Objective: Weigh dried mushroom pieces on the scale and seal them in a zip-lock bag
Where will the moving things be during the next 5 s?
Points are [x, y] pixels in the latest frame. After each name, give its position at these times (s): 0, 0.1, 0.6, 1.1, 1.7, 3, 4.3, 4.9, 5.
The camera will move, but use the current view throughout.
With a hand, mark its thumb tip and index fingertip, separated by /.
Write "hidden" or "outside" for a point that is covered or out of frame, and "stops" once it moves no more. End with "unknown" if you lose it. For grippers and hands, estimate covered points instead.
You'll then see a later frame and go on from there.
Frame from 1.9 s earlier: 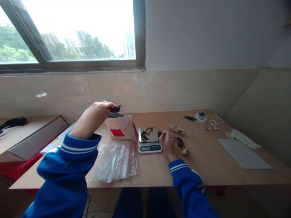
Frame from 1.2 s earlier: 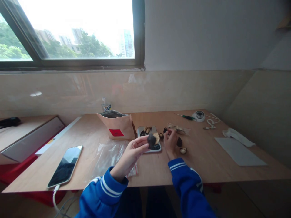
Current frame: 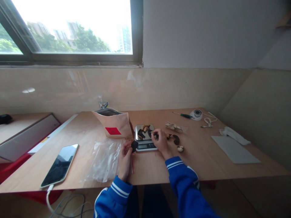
clear zip-lock bag: hidden hidden hidden hidden hidden [131, 142] [133, 150] stops
brown and tan dried mushroom piece: [135, 145] [135, 146] [131, 149] [139, 148] [166, 141] [166, 144] stops
left hand: [132, 147]/[131, 142] [132, 148]/[131, 143] [128, 147]/[128, 142] [135, 148]/[133, 143] [120, 153]/[124, 151] [119, 139]/[120, 139] [130, 147]/[130, 149] [127, 148]/[126, 151] [126, 148]/[126, 151]
right hand: [153, 134]/[154, 133] [151, 134]/[152, 134] [163, 131]/[160, 133] [146, 149]/[146, 147] [167, 144]/[166, 144] [146, 149]/[143, 153] [147, 129]/[146, 127] [142, 129]/[141, 126] [140, 133]/[141, 126]

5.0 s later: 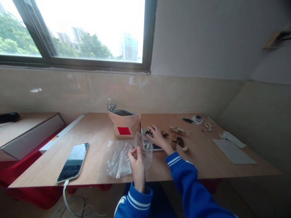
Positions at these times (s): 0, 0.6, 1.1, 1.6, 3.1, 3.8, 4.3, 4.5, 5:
clear zip-lock bag: [143, 150] [142, 152] [141, 153] [140, 153] [157, 157] [157, 162] [155, 162] stops
bunch of dried mushroom pieces: [149, 133] [151, 135] [150, 133] hidden [162, 166] [161, 175] [157, 172] stops
left hand: [138, 147]/[137, 150] [137, 147]/[136, 150] [136, 147]/[134, 150] [134, 148]/[132, 151] [144, 154]/[146, 150] [141, 154]/[144, 153] [141, 154]/[140, 152] stops
right hand: [147, 134]/[148, 128] [150, 133]/[149, 133] [150, 128]/[147, 127] [152, 127]/[151, 125] [173, 150]/[165, 147] [176, 151]/[168, 147] [174, 152]/[169, 150] [174, 152]/[169, 151] [171, 152]/[167, 151]

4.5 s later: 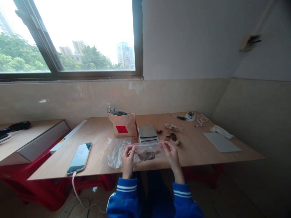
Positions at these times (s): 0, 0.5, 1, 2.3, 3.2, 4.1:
right hand: [163, 143]/[160, 143] [161, 144]/[159, 144] [158, 147]/[156, 146] [158, 147]/[157, 146] [158, 147]/[158, 146] [155, 148]/[154, 147]

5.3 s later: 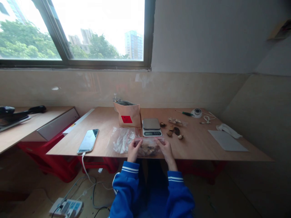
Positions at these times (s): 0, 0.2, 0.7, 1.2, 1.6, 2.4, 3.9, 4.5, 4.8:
clear zip-lock bag: [149, 147] [149, 147] [149, 148] [149, 148] [149, 148] [149, 147] [150, 147] [151, 147] [156, 147]
bunch of dried mushroom pieces: [149, 150] [149, 150] [149, 150] [149, 150] [149, 150] [149, 150] [150, 149] [150, 151] [155, 152]
left hand: [142, 140]/[142, 140] [142, 141]/[142, 140] [144, 141]/[143, 140] [145, 142]/[144, 141] [145, 141]/[144, 140] [146, 141]/[146, 141] [148, 142]/[148, 142] [145, 139]/[146, 144] [142, 137]/[147, 143]
right hand: [156, 139]/[154, 140] [156, 139]/[154, 139] [157, 139]/[156, 136] [154, 141]/[152, 140] [153, 140]/[153, 140] [151, 141]/[150, 140] [151, 140]/[150, 141] [160, 137]/[155, 143] [170, 134]/[164, 140]

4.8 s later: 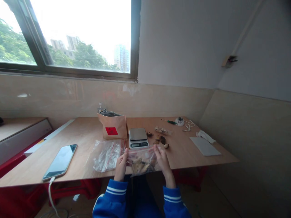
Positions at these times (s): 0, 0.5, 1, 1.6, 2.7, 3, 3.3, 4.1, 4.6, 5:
clear zip-lock bag: [141, 161] [172, 134] [170, 137] stops
bunch of dried mushroom pieces: [141, 165] [171, 138] stops
large dark dried mushroom piece: [163, 140] [163, 140] [163, 140] [161, 139] [135, 133] stops
small curled dried mushroom piece: [150, 134] [150, 134] [150, 134] [150, 134] [149, 134] [149, 134] [148, 130] [140, 131] stops
left hand: [127, 150]/[133, 156] [121, 150]/[127, 156] [117, 151]/[123, 157] [116, 151]/[122, 157] [107, 152]/[112, 158] [108, 152]/[113, 158] [107, 152]/[112, 158] [109, 152]/[112, 159] [110, 151]/[115, 158] [112, 152]/[116, 159]
right hand: [156, 145]/[150, 151] [178, 126]/[181, 128] [162, 142]/[160, 137] [163, 142]/[162, 140] [149, 130]/[147, 128] [151, 137]/[149, 134] [150, 131]/[147, 129] [151, 132]/[149, 131] [155, 137]/[153, 134] [149, 129]/[149, 129]

